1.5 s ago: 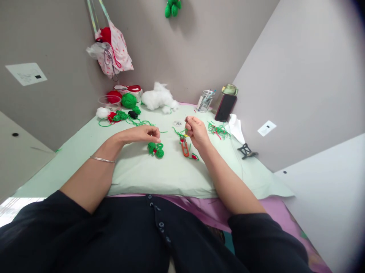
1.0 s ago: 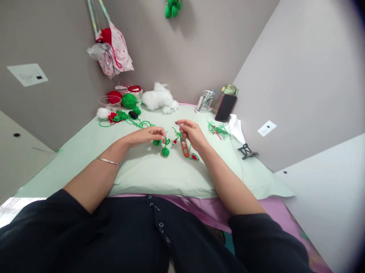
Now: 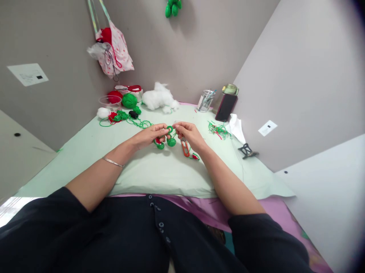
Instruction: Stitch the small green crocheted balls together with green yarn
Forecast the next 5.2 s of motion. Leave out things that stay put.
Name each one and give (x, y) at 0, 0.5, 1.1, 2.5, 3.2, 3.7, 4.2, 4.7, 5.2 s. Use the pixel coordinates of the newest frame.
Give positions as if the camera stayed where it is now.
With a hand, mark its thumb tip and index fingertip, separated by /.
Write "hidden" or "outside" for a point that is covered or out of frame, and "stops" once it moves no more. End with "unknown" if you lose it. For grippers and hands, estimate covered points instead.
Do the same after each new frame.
right hand: (174, 125)/(172, 130) (168, 132)/(170, 133) (173, 130)/(172, 131) (177, 127)/(174, 123) (176, 128)/(174, 122) (171, 134)/(170, 130) (177, 127)/(177, 126) (174, 129)/(176, 128) (172, 131)/(174, 131)

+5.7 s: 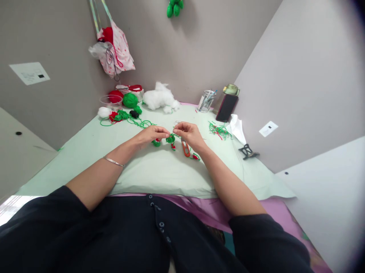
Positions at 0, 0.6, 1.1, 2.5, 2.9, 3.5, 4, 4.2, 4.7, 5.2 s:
thin sewing needle: (173, 132) (171, 131) hidden hidden hidden hidden (180, 122) (181, 122) (180, 118) (185, 117)
left hand: (171, 137)/(170, 137) (170, 134)/(168, 136) (171, 131)/(167, 133) (172, 135)/(170, 135) (172, 136)/(170, 135) (172, 133)/(167, 138) (171, 136)/(168, 139) (172, 136)/(171, 137) (170, 132)/(170, 128) (169, 125)/(169, 124)
right hand: (173, 131)/(175, 132) (171, 131)/(173, 132) (170, 130)/(172, 132) (171, 134)/(171, 133) (172, 135)/(171, 135) (173, 133)/(173, 134) (181, 122)/(182, 124) (181, 122)/(182, 121) (182, 122)/(182, 118) (186, 118)/(188, 116)

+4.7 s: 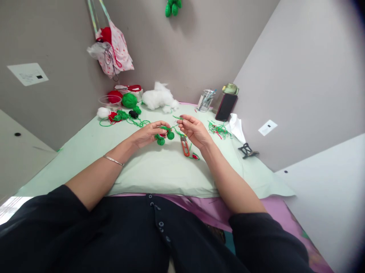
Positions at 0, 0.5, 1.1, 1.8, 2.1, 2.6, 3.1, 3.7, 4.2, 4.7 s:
green crocheted ball cluster: (164, 136) (165, 134) (163, 133) (160, 136) (161, 136) (161, 137) (163, 136) (169, 146) (187, 159) (184, 159)
thin sewing needle: (180, 118) (184, 117) (178, 122) (177, 123) (172, 127) (172, 128) (170, 128) (186, 119) (196, 113) (194, 115)
left hand: (169, 132)/(169, 128) (168, 125)/(168, 124) (167, 126)/(170, 122) (168, 123)/(164, 129) (168, 122)/(162, 129) (168, 122)/(163, 130) (169, 123)/(164, 130) (180, 131)/(179, 139) (199, 143)/(197, 150) (196, 144)/(189, 150)
right hand: (181, 121)/(181, 117) (185, 117)/(187, 116) (180, 123)/(181, 121) (178, 125)/(179, 124) (173, 130)/(175, 129) (173, 130)/(175, 129) (171, 130)/(173, 130) (196, 109)/(187, 116) (209, 114)/(200, 115) (197, 112)/(192, 117)

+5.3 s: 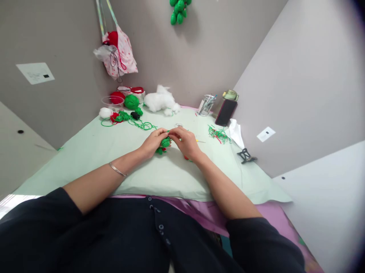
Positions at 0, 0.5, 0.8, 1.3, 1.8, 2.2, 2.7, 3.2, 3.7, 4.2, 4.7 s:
thin sewing needle: hidden hidden hidden (180, 125) (181, 123) (170, 133) (170, 133) (170, 135) (170, 134) hidden hidden
right hand: (170, 135)/(167, 136) (170, 132)/(170, 134) (170, 133)/(168, 137) (182, 121)/(182, 126) (182, 124)/(181, 124) (172, 134)/(169, 136) (172, 135)/(170, 137) (172, 136)/(170, 138) (172, 135)/(169, 136) (171, 134)/(170, 136) (171, 136)/(172, 133)

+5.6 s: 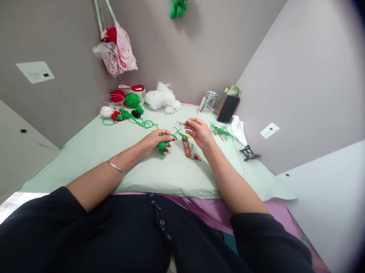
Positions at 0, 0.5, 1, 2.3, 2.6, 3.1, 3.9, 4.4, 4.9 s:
green crocheted ball cluster: (164, 147) (163, 151) (162, 149) (166, 142) (167, 145) (168, 149) (168, 151) stops
orange thread snips: (187, 148) (187, 148) (187, 148) (182, 130) (177, 137) (176, 143) (176, 143) (183, 132) (182, 135)
left hand: (176, 138)/(171, 138) (178, 144)/(174, 145) (177, 139)/(173, 141) (170, 129)/(165, 131) (172, 131)/(167, 133) (175, 136)/(170, 137) (176, 136)/(170, 137) (177, 139)/(172, 141) (176, 139)/(172, 141)
right hand: (186, 120)/(188, 121) (180, 122)/(185, 125) (189, 118)/(193, 122) (185, 127)/(180, 132) (176, 135)/(178, 143) (174, 140)/(178, 148) (172, 141)/(180, 148) (177, 134)/(177, 132) (176, 137)/(177, 141)

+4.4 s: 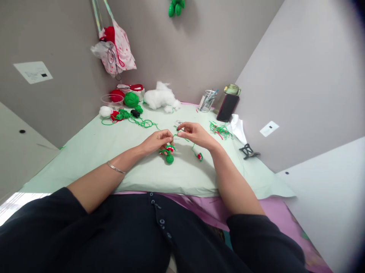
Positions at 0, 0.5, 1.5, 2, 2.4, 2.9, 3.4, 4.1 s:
green crocheted ball cluster: (168, 154) (167, 153) (155, 148) (158, 150) stops
orange thread snips: (182, 131) (181, 134) (178, 144) stops
small tangled green yarn bundle: (123, 114) (123, 114) (123, 114) (123, 114) (125, 113) (127, 112) (146, 125) (160, 128)
left hand: (177, 139)/(172, 140) (176, 138)/(172, 141) (167, 132)/(164, 134) (172, 136)/(169, 138) (141, 119)/(141, 118) (126, 116)/(129, 111) (157, 118)/(153, 122) (164, 131)/(164, 128)
right hand: (176, 133)/(177, 132) (176, 136)/(176, 141) (177, 138)/(175, 140) (177, 136)/(175, 137) (180, 130)/(174, 128) (184, 125)/(179, 123) (181, 126)/(179, 124) (185, 122)/(184, 122)

